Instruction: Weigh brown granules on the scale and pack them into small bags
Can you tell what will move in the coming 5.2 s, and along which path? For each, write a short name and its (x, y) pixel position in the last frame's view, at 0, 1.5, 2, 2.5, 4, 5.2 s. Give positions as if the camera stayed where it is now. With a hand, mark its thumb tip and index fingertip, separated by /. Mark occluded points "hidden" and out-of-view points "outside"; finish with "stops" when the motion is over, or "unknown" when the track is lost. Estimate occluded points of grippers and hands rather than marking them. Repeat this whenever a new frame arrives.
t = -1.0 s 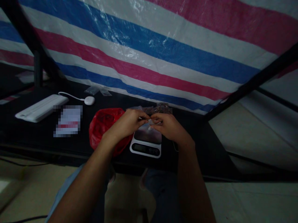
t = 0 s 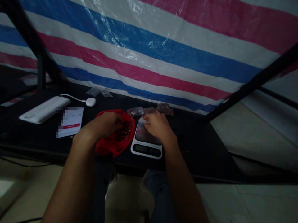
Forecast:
red plastic bag of granules: (116, 138) (111, 128) (109, 123) hidden (109, 126) (109, 126)
left hand: (121, 122)/(126, 123) (103, 130)/(100, 123) (97, 116)/(97, 100) unknown
right hand: (147, 123)/(144, 121) (120, 127)/(118, 126) (119, 128)/(116, 127) (117, 128)/(115, 130) (152, 122)/(151, 125) (149, 117)/(143, 118)

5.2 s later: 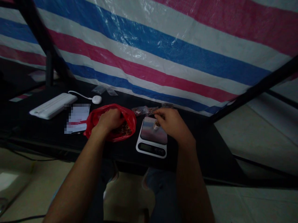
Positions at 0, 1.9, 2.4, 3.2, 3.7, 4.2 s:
left hand: (124, 118)/(122, 116) (120, 130)/(125, 127) (122, 128)/(124, 125) (123, 119)/(127, 119) (124, 121)/(128, 122) (125, 126)/(130, 126)
right hand: (155, 116)/(149, 117) (130, 125)/(128, 127) (145, 117)/(142, 119) (157, 121)/(155, 121) (159, 122)/(155, 122) (159, 121)/(154, 119)

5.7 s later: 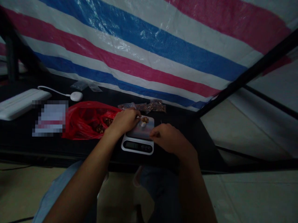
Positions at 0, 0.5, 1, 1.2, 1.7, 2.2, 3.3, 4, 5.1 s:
small clear measuring cup: (144, 121) (144, 122) (144, 122) (144, 122) (145, 121) (151, 118) (137, 113) (144, 121) (149, 115)
small clear zip bag: (127, 106) (127, 106) (127, 106) (128, 106) (132, 105) (130, 107) (131, 115) (126, 110) (133, 117)
left hand: (139, 118)/(140, 117) (137, 114)/(139, 117) (143, 119)/(145, 121) (137, 108)/(140, 107) (134, 108)/(134, 103) (134, 112)/(132, 100) (136, 123)/(135, 103) (134, 114)/(124, 95) (137, 123)/(133, 100)
right hand: (154, 137)/(150, 140) (148, 120)/(144, 122) (151, 117)/(148, 119) (155, 118)/(151, 118) (145, 127)/(144, 119) (149, 122)/(148, 117) (140, 116)/(130, 110) (143, 126)/(142, 118) (137, 116)/(134, 112)

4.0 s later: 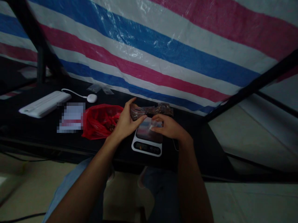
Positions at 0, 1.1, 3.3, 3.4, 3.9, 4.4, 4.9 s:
red plastic bag of granules: (101, 121) (101, 121) (112, 121) (113, 121) (114, 120) (114, 110) (118, 114)
small clear measuring cup: (155, 124) (161, 119) hidden hidden hidden hidden hidden
small clear zip bag: (137, 112) (142, 120) (139, 103) stops
left hand: (145, 116)/(136, 99) (148, 126)/(145, 104) (101, 120)/(95, 116) (102, 121)/(100, 113) (98, 113)/(96, 117) (102, 104)/(104, 98) (132, 124)/(132, 116)
right hand: (153, 128)/(151, 120) (148, 119)/(146, 115) (130, 115)/(134, 96) (130, 122)/(127, 107) (136, 106)/(130, 99) (142, 98)/(139, 95) (149, 114)/(146, 110)

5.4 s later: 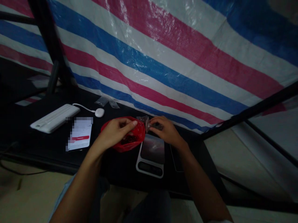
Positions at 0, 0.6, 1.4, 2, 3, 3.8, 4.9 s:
small clear zip bag: (148, 125) (127, 135) (130, 136) (126, 128) (147, 123) (156, 129) (156, 129)
small clear zip bag: hidden hidden (170, 133) (170, 133) (165, 129) (153, 144) (131, 156)
left hand: (138, 122)/(134, 131) (129, 140)/(123, 142) (143, 153)/(136, 127) (124, 132)/(129, 124) (153, 132)/(151, 126) (150, 146)/(143, 144) (138, 175)/(136, 142)
right hand: (150, 128)/(149, 125) (131, 140)/(128, 139) (138, 136)/(139, 141) (174, 139)/(170, 141) (165, 133)/(162, 129) (147, 152)/(148, 134) (135, 156)/(137, 161)

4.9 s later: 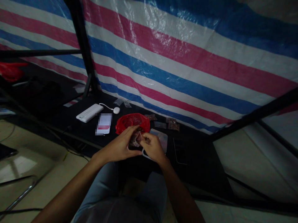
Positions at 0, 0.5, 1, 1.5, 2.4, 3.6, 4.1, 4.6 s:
small clear zip bag: (137, 139) (136, 122) (137, 122) (132, 119) (135, 121) (132, 121) (130, 122) (133, 122)
left hand: (141, 151)/(141, 130) (134, 125)/(134, 121) (133, 124)/(134, 120) (131, 121)/(132, 117) (134, 118)/(135, 119) (129, 120)/(129, 124) (129, 121)/(127, 122) (132, 126)/(130, 124)
right hand: (140, 140)/(141, 144) (163, 132)/(162, 138) (173, 128)/(172, 124) unknown

